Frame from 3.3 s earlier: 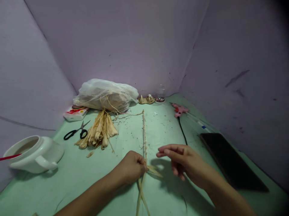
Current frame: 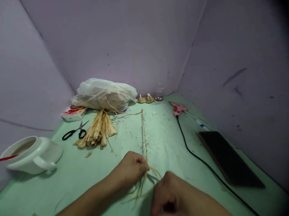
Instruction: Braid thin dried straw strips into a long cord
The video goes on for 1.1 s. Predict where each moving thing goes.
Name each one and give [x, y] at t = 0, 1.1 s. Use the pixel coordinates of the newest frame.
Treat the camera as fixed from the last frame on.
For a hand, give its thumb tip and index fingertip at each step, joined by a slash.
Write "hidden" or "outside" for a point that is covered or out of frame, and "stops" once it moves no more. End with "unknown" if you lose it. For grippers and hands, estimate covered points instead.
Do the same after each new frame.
left hand: [147, 170]/[146, 172] [151, 205]/[153, 195]

